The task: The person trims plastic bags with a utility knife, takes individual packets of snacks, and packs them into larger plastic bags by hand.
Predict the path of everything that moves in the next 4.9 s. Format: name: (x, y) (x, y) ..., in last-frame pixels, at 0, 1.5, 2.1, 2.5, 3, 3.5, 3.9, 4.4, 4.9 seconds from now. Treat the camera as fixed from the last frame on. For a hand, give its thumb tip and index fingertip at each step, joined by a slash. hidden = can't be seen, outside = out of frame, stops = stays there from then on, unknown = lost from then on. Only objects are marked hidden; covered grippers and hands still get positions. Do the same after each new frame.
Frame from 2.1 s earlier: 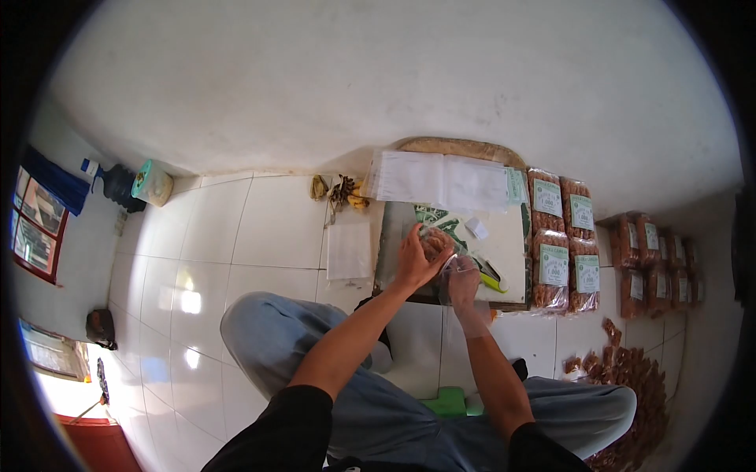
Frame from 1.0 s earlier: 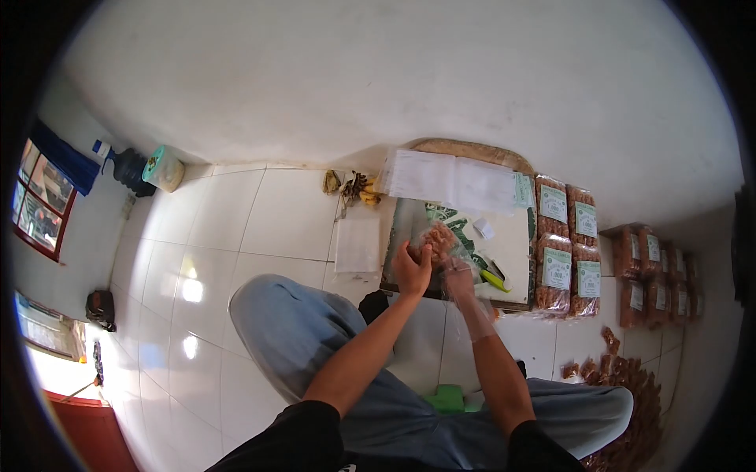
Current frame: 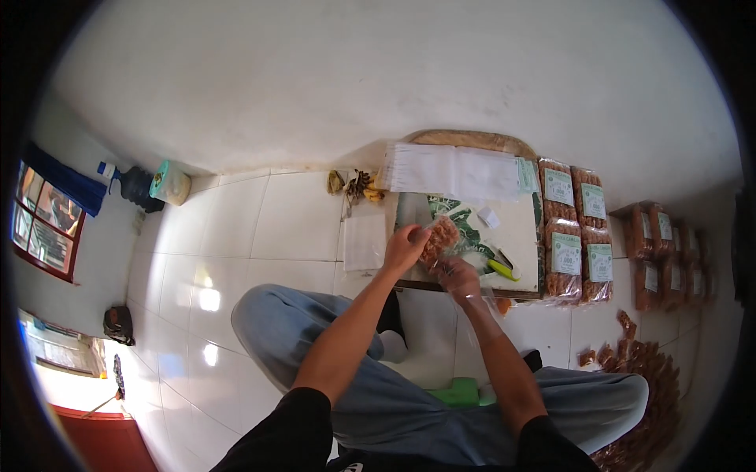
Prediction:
large clear plastic bag with snack packets: (446, 254) (454, 256) (458, 257) (465, 255) (459, 262) (457, 263) (455, 261) (456, 260) (457, 253)
left hand: (430, 231)/(417, 225) (444, 230)/(425, 233) (441, 228)/(427, 215) (452, 255)/(454, 220) (426, 279)/(458, 228) (429, 278)/(459, 228) (432, 275)/(458, 227) (434, 280)/(456, 228) (426, 273)/(450, 218)
right hand: (440, 268)/(439, 264) (443, 273)/(440, 267) (459, 269)/(453, 251) (465, 253)/(459, 233) (458, 264)/(453, 263) (446, 267)/(447, 250) (441, 263)/(454, 235) (454, 257)/(456, 238) (485, 281)/(486, 260)

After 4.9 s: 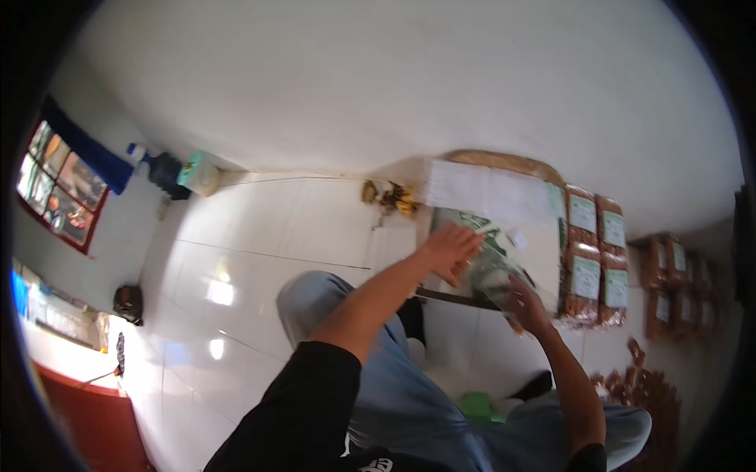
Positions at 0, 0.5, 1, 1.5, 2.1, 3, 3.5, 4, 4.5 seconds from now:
left hand: (454, 285)/(482, 234) (450, 272)/(483, 225) (443, 268)/(485, 236) (445, 266)/(485, 234) (444, 271)/(481, 234) (476, 256)/(483, 213) (478, 242)/(484, 202) (476, 240)/(482, 202) (482, 233)/(483, 197)
right hand: (509, 298)/(511, 277) (573, 324)/(559, 325) (533, 296)/(543, 282) (552, 309)/(551, 304) (520, 338)/(521, 333) (575, 399)/(593, 397) (597, 369)/(604, 380) (602, 381)/(614, 386) (592, 385)/(598, 369)

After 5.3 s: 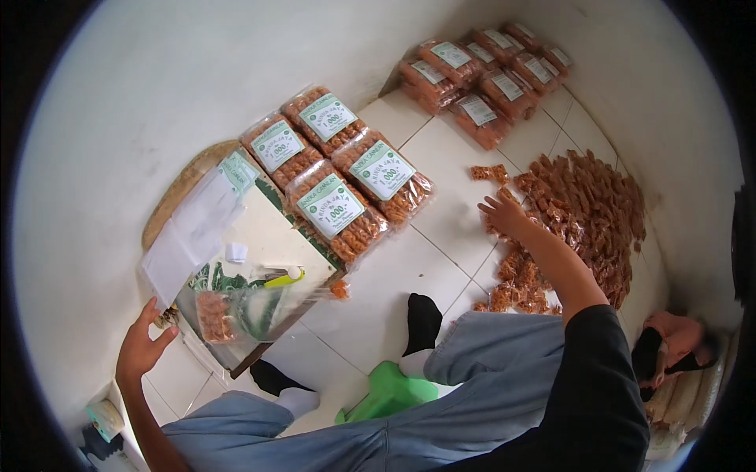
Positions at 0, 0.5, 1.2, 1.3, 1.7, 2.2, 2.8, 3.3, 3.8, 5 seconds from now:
bunch of small snack packets: (494, 222) (486, 246) (189, 405) (178, 398) (156, 391) (182, 385) (263, 402) (242, 409) (255, 403) (291, 395)
left hand: (173, 334)/(152, 297) (171, 343)/(148, 306) (210, 334)/(220, 305) (192, 328)/(213, 321) (160, 326)/(196, 322) (176, 338)/(210, 325) (260, 370)/(294, 340) (243, 369)/(262, 344) (239, 382)/(276, 332) (298, 368)/(281, 347)
right hand: (500, 234)/(491, 222) (495, 260)/(476, 237) (241, 396)/(223, 342) (230, 393)/(214, 341) (183, 385)/(181, 335) (177, 343)/(197, 318) (291, 390)/(277, 336) (287, 405)/(269, 377) (291, 406)/(266, 364) (319, 397)/(296, 363)

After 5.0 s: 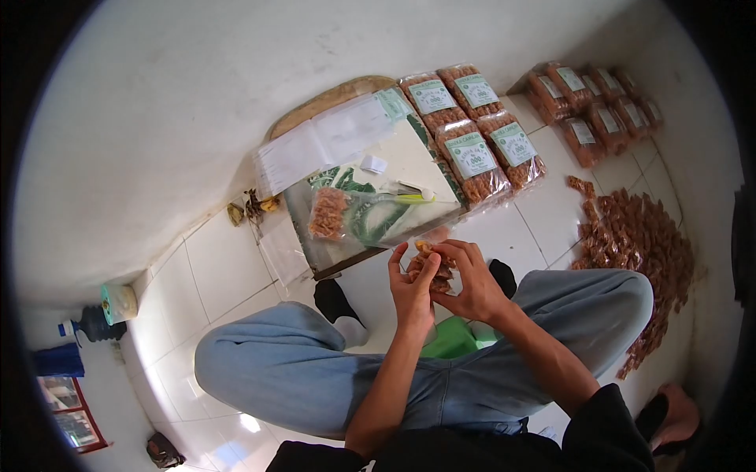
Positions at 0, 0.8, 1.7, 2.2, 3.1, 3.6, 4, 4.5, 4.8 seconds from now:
large clear plastic bag with snack packets: (364, 218) (364, 218) (375, 227) (370, 231) (369, 229) (365, 225) (367, 227) (373, 227) (376, 235)
bunch of small snack packets: (430, 269) (494, 212) (490, 260) (477, 264) (459, 256) (429, 240) (413, 239) (434, 243) (430, 258)
left hand: (433, 255)/(408, 244) (455, 259)/(426, 249) (439, 260)/(434, 260) (436, 274)/(431, 275) (441, 275)/(437, 276) (438, 276)/(433, 275) (435, 276)/(431, 275) (436, 277)/(430, 276) (385, 216)/(372, 205)
right hand: (435, 293)/(439, 246) (485, 235)/(503, 197) (498, 276)/(486, 245) (485, 281)/(469, 250) (460, 261)/(456, 245) (436, 236)/(423, 237) (422, 225)/(407, 230) (442, 241)/(433, 227) (439, 257)/(428, 241)

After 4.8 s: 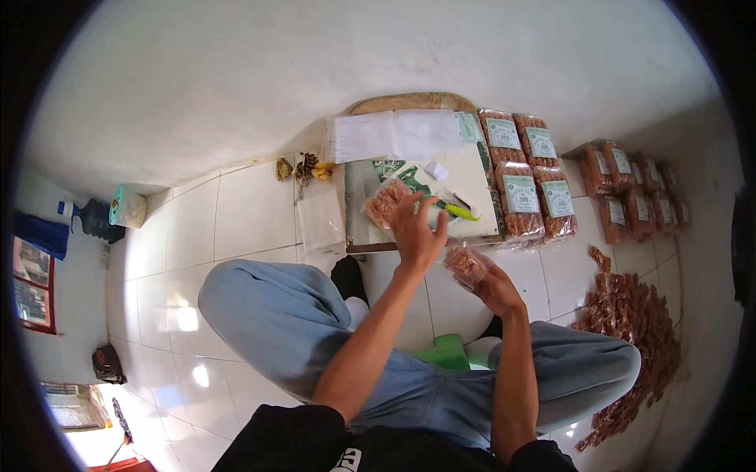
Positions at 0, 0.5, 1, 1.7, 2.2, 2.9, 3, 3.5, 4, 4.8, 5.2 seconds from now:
bunch of small snack packets: (465, 264) (441, 245) (447, 251) (421, 233) (415, 235) (408, 240) (409, 238) (412, 221) (407, 217) (407, 223) (406, 224)
left hand: (443, 212)/(436, 198) (485, 258)/(479, 249) (483, 265)/(484, 260) (506, 270)/(504, 265) (375, 222)/(403, 192) (400, 254)/(412, 203) (401, 253)/(413, 202) (406, 240)/(400, 180) (409, 238)/(400, 180) (410, 206)/(406, 179) (414, 206)/(405, 175)
right hand: (475, 264)/(467, 250) (465, 254)/(457, 242) (473, 253)/(463, 241) (436, 236)/(426, 228) (434, 232)/(428, 244) (426, 261)/(424, 229) (422, 262)/(422, 226) (422, 229)/(424, 205) (426, 223)/(418, 207) (417, 236)/(415, 216) (417, 232)/(415, 214)

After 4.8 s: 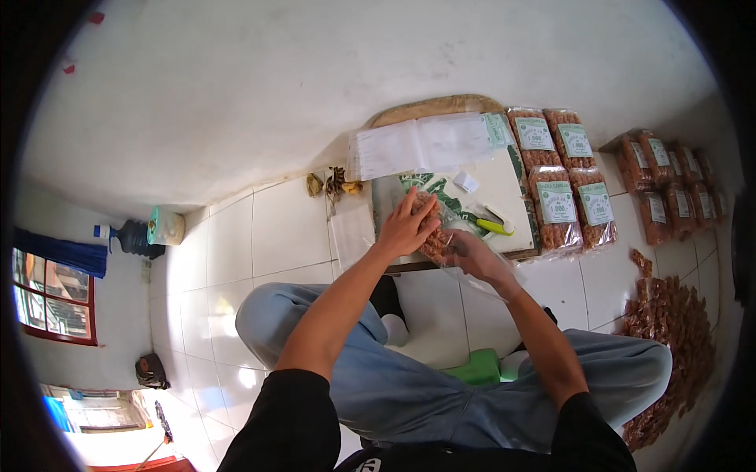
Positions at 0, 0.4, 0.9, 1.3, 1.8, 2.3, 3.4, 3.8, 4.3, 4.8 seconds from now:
left hand: (438, 225)/(433, 195) (442, 224)/(431, 191) (444, 221)/(430, 190) (435, 216)/(423, 187) (431, 213)/(417, 190) (430, 213)/(416, 190) (430, 213)/(415, 191) (436, 215)/(415, 190) (409, 204)/(399, 191) (429, 217)/(400, 197)

